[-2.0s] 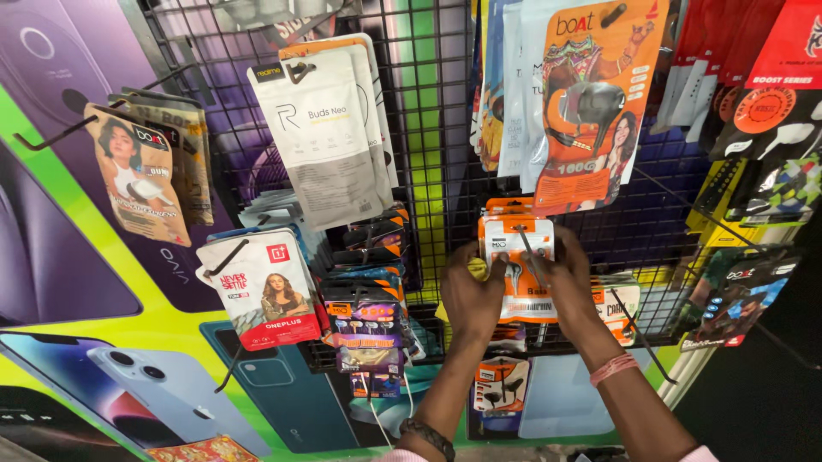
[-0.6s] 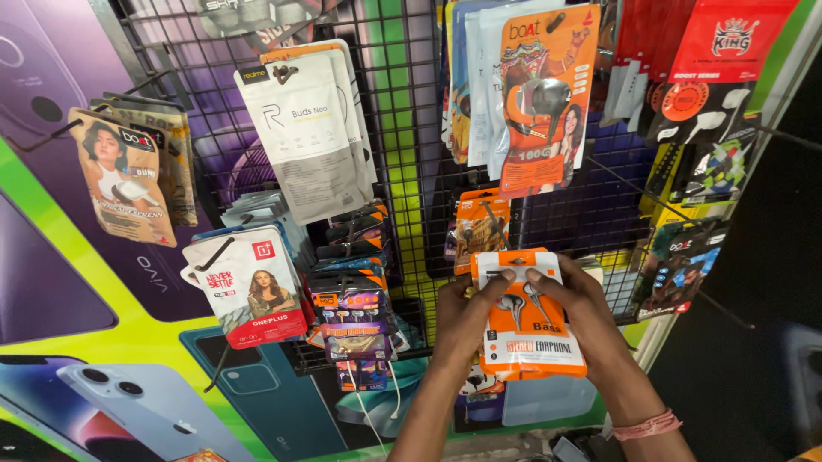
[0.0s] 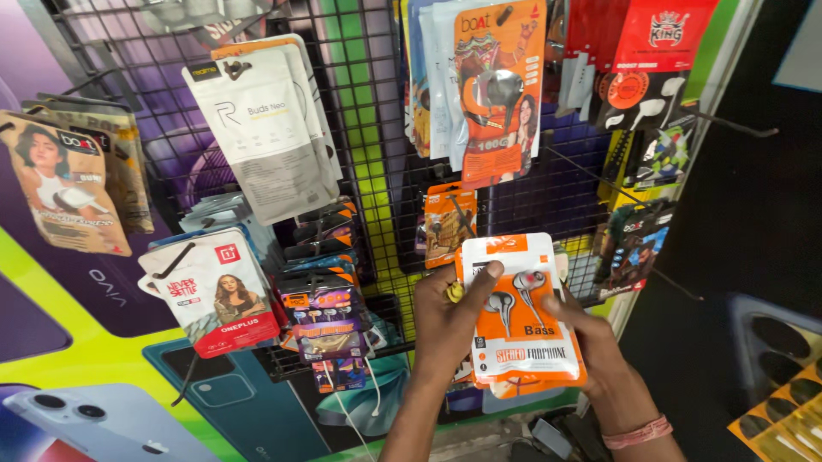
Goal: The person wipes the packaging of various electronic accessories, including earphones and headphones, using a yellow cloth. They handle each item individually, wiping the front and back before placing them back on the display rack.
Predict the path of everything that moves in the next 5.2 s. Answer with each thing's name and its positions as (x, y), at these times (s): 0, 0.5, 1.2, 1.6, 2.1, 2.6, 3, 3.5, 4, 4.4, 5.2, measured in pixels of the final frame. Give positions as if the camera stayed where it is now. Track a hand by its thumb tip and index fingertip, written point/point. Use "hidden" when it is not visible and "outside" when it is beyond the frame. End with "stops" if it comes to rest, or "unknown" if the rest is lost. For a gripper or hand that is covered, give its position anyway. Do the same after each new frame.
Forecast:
yellow cloth: (455, 293) (506, 293) (723, 368) (788, 358) outside outside outside outside outside (773, 314) outside
white and orange Bass earphone packet: (518, 311) (565, 300) (696, 273) (805, 290) outside outside outside outside outside outside outside
blue and orange earphone packet: hidden (614, 288) (795, 276) outside outside outside outside outside outside outside outside
left hand: (496, 271)/(501, 272) (526, 287)/(511, 260) (729, 324)/(709, 241) outside/(778, 201) outside outside outside outside outside (818, 282)/(806, 283) outside
right hand: (548, 301)/(523, 277) (570, 332)/(573, 299) (735, 317)/(744, 273) (819, 337)/outside outside outside outside outside outside outside outside

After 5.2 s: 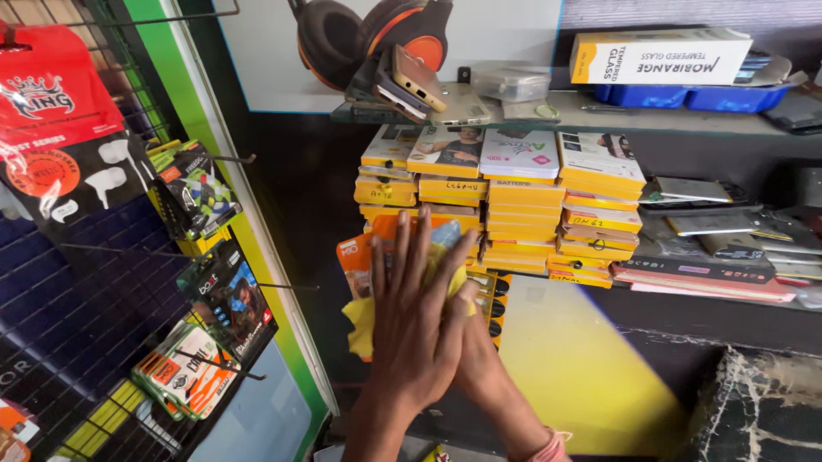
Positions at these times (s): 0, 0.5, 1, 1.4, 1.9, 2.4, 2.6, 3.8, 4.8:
yellow cloth: (365, 321) (406, 310) (369, 279) (359, 299) (352, 302) hidden hidden (401, 258) (407, 280)
white and orange Bass earphone packet: (357, 263) (372, 262) (385, 261) hidden hidden hidden (387, 262) hidden hidden
blue and orange earphone packet: (430, 257) (442, 266) (449, 276) (413, 270) (409, 274) (345, 264) (313, 265) hidden hidden
stack of orange earphone packets: hidden hidden hidden (464, 271) (470, 267) (436, 282) (438, 279) (434, 294) (420, 288)
left hand: (441, 277)/(443, 227) (438, 305)/(431, 244) (355, 265)/(364, 258) (390, 269)/(388, 288) (387, 272)/(382, 288) (329, 268)/(340, 272) (305, 269)/(312, 266) (408, 304)/(405, 243) (401, 274)/(391, 250)
right hand: (436, 305)/(439, 273) (442, 309)/(445, 298) (441, 290)/(445, 275) (422, 289)/(439, 262) (418, 291)/(434, 262) (427, 285)/(440, 258) (433, 285)/(450, 255) (442, 289)/(434, 277) (429, 299)/(422, 274)

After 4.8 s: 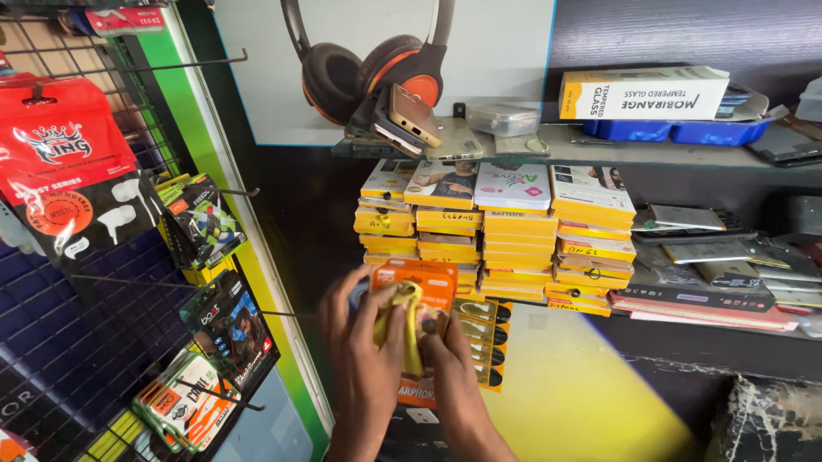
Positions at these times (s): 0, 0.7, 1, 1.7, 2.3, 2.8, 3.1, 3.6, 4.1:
yellow cloth: (403, 321) (407, 325) (382, 339) (340, 333) (381, 299) (381, 311) (417, 338) (408, 344) (334, 372)
stack of orange earphone packets: (417, 327) (433, 320) (423, 318) (401, 324) (422, 313) (422, 330) (417, 327) (413, 341) (385, 356)
left hand: (397, 314)/(388, 290) (420, 333)/(370, 293) (397, 330)/(388, 323) (348, 337)/(355, 319) (385, 313)/(341, 269) (401, 321)/(364, 293) (430, 367)/(400, 319) (416, 361)/(400, 310) (373, 350)/(368, 340)
right hand: (425, 338)/(419, 313) (447, 322)/(453, 304) (438, 317)/(447, 304) (415, 317)/(410, 300) (419, 322)/(425, 303) (420, 333)/(421, 312) (431, 335)/(435, 307) (422, 346)/(418, 330) (405, 354)/(424, 334)

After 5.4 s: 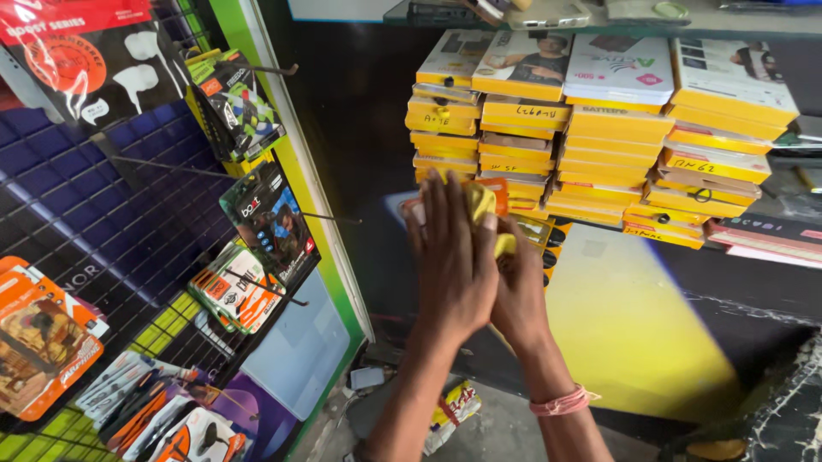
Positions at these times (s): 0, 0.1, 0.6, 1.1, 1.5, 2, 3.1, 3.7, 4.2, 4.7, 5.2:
yellow cloth: (485, 212) (455, 176) (397, 205) (337, 234) hidden hidden hidden hidden hidden outside outside
white and orange Bass earphone packet: hidden hidden hidden (363, 247) (236, 240) hidden (165, 445) (211, 382) (169, 357) (117, 416) (113, 430)
stack of orange earphone packets: (469, 244) (466, 251) (447, 245) (423, 230) (339, 232) (176, 381) (129, 368) (107, 342) outside (16, 340) (16, 340)
left hand: (487, 224)/(447, 180) (456, 185)/(420, 150) (401, 205)/(377, 188) (330, 236)/(340, 225) (298, 229)/(290, 208) (33, 395)/(46, 376) (31, 365)/(57, 370) (23, 350)/outside (5, 372)/(22, 368) (37, 397)/(44, 385) (36, 401)/(23, 389)
right hand: (475, 247)/(481, 225) (473, 249)/(484, 219) (454, 239)/(454, 218) (421, 218)/(418, 205) (327, 230)/(342, 172) (134, 409)/(121, 375) (138, 360)/(120, 368) (229, 381)/(227, 366) (215, 356)/(192, 334) (163, 405)/(163, 381) (151, 420)/(153, 395)

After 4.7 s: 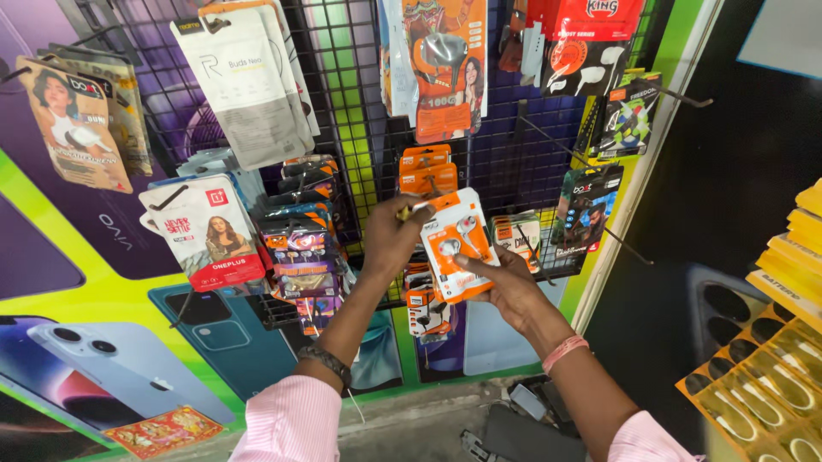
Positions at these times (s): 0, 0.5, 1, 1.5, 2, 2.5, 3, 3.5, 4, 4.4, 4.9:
yellow cloth: (406, 212) (406, 211) (406, 203) (397, 246) (529, 238) (543, 259) (507, 261) (530, 269) (532, 252) (532, 275) (485, 260)
white and orange Bass earphone packet: (459, 244) (450, 249) (447, 219) (436, 211) stops
black boAt earphone packet: (586, 212) (586, 212) (586, 212) (586, 212) (586, 212) (586, 212) (582, 218) (626, 219) (609, 220) (530, 283) (537, 330)
green boAt earphone packet: hidden hidden hidden hidden hidden hidden hidden (607, 230) (596, 257) (587, 278) (576, 302)
left hand: (431, 210)/(432, 208) (426, 212)/(422, 204) (428, 196)/(420, 190) (426, 239)/(398, 245) (527, 260)/(526, 238) (539, 263)/(538, 241) (498, 245)/(505, 255) (520, 247)/(526, 262) (522, 235)/(528, 245) (524, 254)/(530, 256) (468, 279)/(464, 263)
right hand: (461, 261)/(463, 252) (452, 263)/(452, 255) (481, 236)/(462, 245) (482, 252)/(465, 271) (534, 246)/(508, 246) (595, 228)/(578, 225) (612, 193)/(600, 183) (617, 156)/(609, 184) (600, 164)/(613, 167) (557, 242)/(540, 252) (560, 309)/(533, 316)

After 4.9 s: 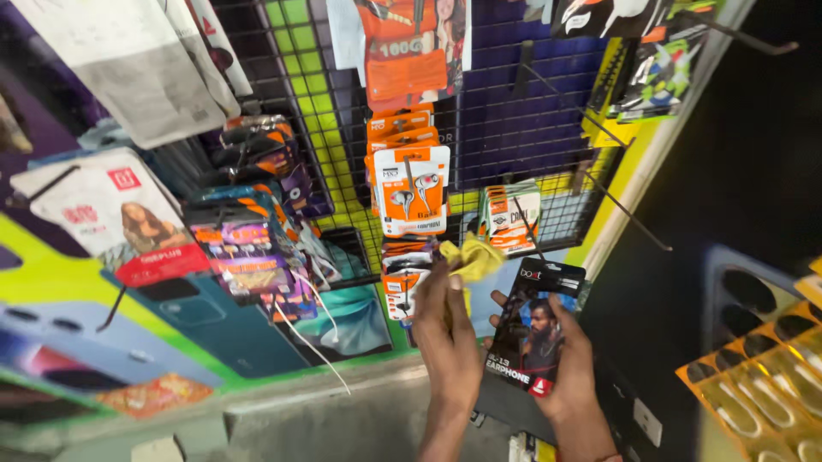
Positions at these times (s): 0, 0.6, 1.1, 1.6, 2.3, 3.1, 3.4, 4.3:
yellow cloth: (473, 258) (486, 269) (475, 253) (458, 270) (487, 268) (521, 264) (479, 249) (471, 273)
black boAt earphone packet: (533, 327) (514, 275) (515, 262) (487, 289) (476, 315) (486, 285) stops
green boAt earphone packet: (581, 298) (560, 273) (541, 251) (521, 288) (509, 306) (551, 276) (534, 285) (529, 291)
left hand: (451, 283)/(447, 261) (520, 289)/(511, 255) (513, 286)/(497, 240) (504, 308)/(472, 260) (470, 310)/(472, 276) (548, 332)/(537, 274) (521, 279)/(488, 238) (487, 266)/(487, 262)
right hand: (561, 305)/(529, 312) (521, 271)/(491, 266) (522, 261)/(490, 252) (497, 280)/(482, 277) (520, 274)/(500, 274) (551, 262)/(532, 263) (544, 260)/(520, 265) (545, 260)/(533, 268)

